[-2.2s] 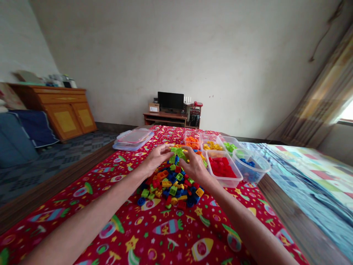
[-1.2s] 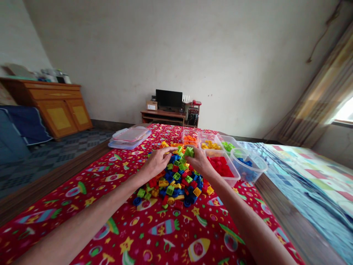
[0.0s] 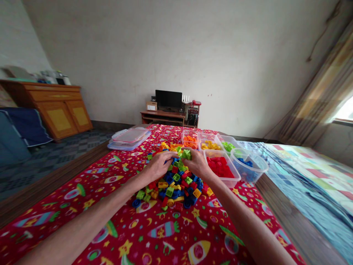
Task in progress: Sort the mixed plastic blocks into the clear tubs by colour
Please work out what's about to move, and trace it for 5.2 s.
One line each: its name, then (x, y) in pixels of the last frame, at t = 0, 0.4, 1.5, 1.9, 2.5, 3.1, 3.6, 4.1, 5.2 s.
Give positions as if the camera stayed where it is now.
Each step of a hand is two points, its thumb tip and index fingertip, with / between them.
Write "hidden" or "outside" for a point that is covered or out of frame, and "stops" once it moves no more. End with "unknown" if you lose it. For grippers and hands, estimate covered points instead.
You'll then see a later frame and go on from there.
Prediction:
bunch of green blocks: (186, 155) (185, 155) (185, 156) (185, 156) (186, 155) (196, 147) (231, 130) hidden hidden
left hand: (172, 160)/(180, 160) (172, 160)/(180, 160) (172, 161)/(180, 161) (171, 161)/(179, 161) (172, 161)/(179, 161) (175, 163)/(179, 164) (173, 163)/(177, 165) (172, 163)/(177, 166) (172, 170)/(175, 163)
right hand: (184, 160)/(181, 150) (183, 161)/(180, 150) (183, 161)/(179, 151) (183, 162)/(179, 152) (184, 159)/(180, 149) (194, 151)/(191, 141) (229, 135)/(228, 133) (225, 129)/(224, 126) (177, 171)/(174, 162)

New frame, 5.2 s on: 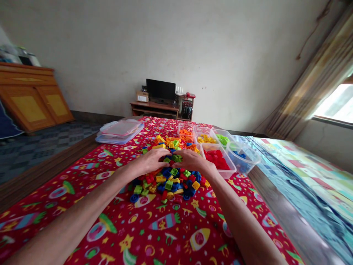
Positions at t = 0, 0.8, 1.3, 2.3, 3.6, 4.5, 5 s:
bunch of green blocks: hidden (176, 147) (185, 151) (183, 151) (179, 146) (236, 132) hidden
left hand: (170, 163)/(173, 157) (174, 152)/(173, 149) (173, 159)/(181, 158) (171, 152)/(173, 150) (165, 143)/(169, 138) (165, 154)/(169, 157) (164, 155)/(169, 157)
right hand: (175, 165)/(171, 156) (179, 151)/(173, 145) (182, 155)/(181, 154) (182, 154)/(179, 150) (176, 150)/(173, 144) (234, 135)/(231, 133) (228, 130)/(225, 128)

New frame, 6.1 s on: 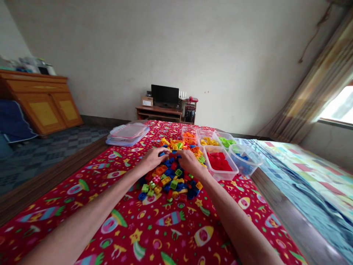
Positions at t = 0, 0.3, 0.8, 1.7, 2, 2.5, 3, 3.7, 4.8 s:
bunch of blue blocks: hidden hidden (176, 156) (181, 149) (177, 151) (215, 135) hidden hidden hidden
left hand: (170, 156)/(171, 153) (170, 163)/(172, 161) (172, 160)/(175, 158) (173, 150)/(172, 151) (175, 152)/(172, 147) (176, 152)/(173, 152) (177, 160)/(179, 157) (170, 177)/(175, 163) (170, 161)/(172, 161)
right hand: (181, 159)/(175, 155) (181, 157)/(175, 153) (179, 160)/(171, 156) (176, 154)/(174, 150) (171, 157)/(172, 151) (212, 138)/(211, 135) (243, 139)/(241, 138) (182, 165)/(175, 162) (189, 156)/(182, 153)

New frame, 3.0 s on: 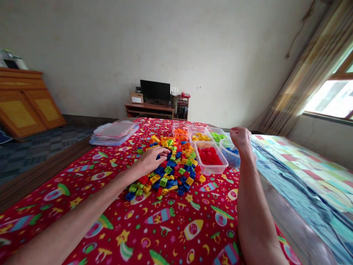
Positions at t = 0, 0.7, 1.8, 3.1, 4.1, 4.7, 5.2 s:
left hand: (167, 157)/(169, 154) (159, 175)/(165, 160) (159, 159)/(162, 159) (163, 149)/(164, 150) (158, 151)/(158, 151) (159, 153)/(160, 151) (155, 159)/(157, 157)
right hand: (232, 133)/(230, 133) (172, 162)/(165, 160) (179, 153)/(172, 151) (161, 156)/(159, 154) (220, 134)/(218, 131) (172, 153)/(171, 156) (171, 154)/(170, 157)

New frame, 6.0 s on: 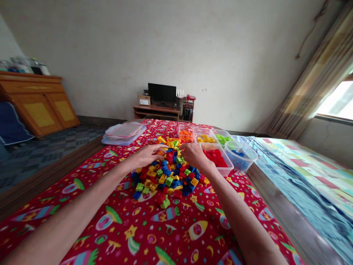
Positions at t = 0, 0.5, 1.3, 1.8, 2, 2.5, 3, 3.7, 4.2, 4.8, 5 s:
long orange block: hidden hidden hidden hidden hidden (169, 144) (170, 153) hidden hidden hidden hidden
long yellow block: hidden hidden (149, 149) (149, 149) (149, 149) (149, 149) (149, 149) (149, 149) (153, 146) (184, 135) hidden
left hand: (166, 158)/(169, 150) (172, 154)/(173, 145) (145, 147)/(149, 144) (144, 150)/(148, 148) (144, 150)/(148, 148) (145, 151)/(149, 149) (145, 152)/(149, 150) (145, 150)/(149, 147) (158, 149)/(156, 148) (151, 142)/(156, 142) (147, 143)/(152, 143)
right hand: (184, 153)/(181, 154) (165, 162)/(167, 154) (187, 139)/(187, 134) (186, 132)/(185, 133) (180, 136)/(179, 137) (164, 148)/(165, 145) (175, 152)/(170, 150) (187, 144)/(176, 141) (177, 145)/(172, 141) (191, 137)/(191, 139) (205, 128)/(207, 130)

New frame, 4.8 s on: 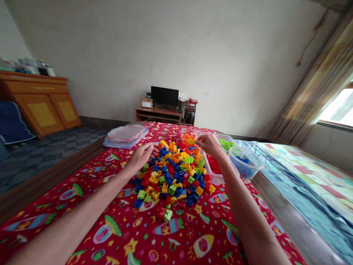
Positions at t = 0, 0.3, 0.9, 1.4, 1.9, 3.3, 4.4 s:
green block: hidden hidden (146, 166) (147, 159) hidden (227, 130) hidden
left hand: (154, 146)/(159, 146) (151, 147)/(155, 147) (150, 154)/(154, 154) (150, 163)/(151, 164) (168, 161)/(171, 154) (163, 152)/(165, 154) (158, 162)/(162, 161)
right hand: (195, 142)/(195, 143) (209, 132)/(211, 134) (191, 146)/(190, 151) (192, 148)/(191, 154) (188, 162)/(183, 157) (226, 130)/(226, 130) (184, 151)/(183, 156)

